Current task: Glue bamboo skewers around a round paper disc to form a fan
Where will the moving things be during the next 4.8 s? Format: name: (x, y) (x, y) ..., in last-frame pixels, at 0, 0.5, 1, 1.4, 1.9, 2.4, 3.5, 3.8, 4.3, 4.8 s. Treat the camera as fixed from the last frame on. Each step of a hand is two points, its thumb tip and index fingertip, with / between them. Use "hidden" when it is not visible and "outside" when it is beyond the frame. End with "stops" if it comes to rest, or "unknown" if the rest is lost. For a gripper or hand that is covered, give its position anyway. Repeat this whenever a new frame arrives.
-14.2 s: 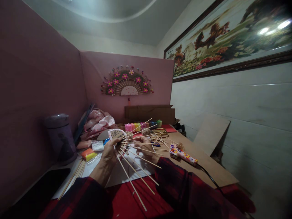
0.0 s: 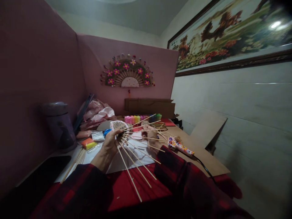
paper disc fan with bamboo skewers: (125, 137) (124, 135) (126, 137) (127, 139) (130, 143) stops
floral patterned hot glue gun: (179, 147) (177, 144) (187, 124) (183, 117) (151, 121) (148, 125) stops
left hand: (123, 132)/(123, 128) (122, 131)/(121, 127) (124, 132)/(124, 127) (127, 133)/(127, 129) (132, 137)/(133, 133) (134, 136)/(136, 136) stops

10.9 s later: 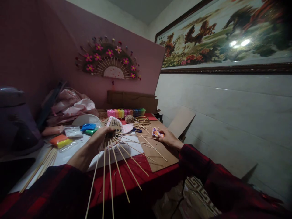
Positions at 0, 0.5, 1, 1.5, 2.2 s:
single bamboo skewer: (156, 149) (152, 145) (147, 130) (139, 128) (140, 128)
right hand: (158, 139)/(157, 134) (157, 146)/(155, 147) (150, 118)/(151, 118) (136, 126)/(134, 128) (139, 126)/(136, 122)

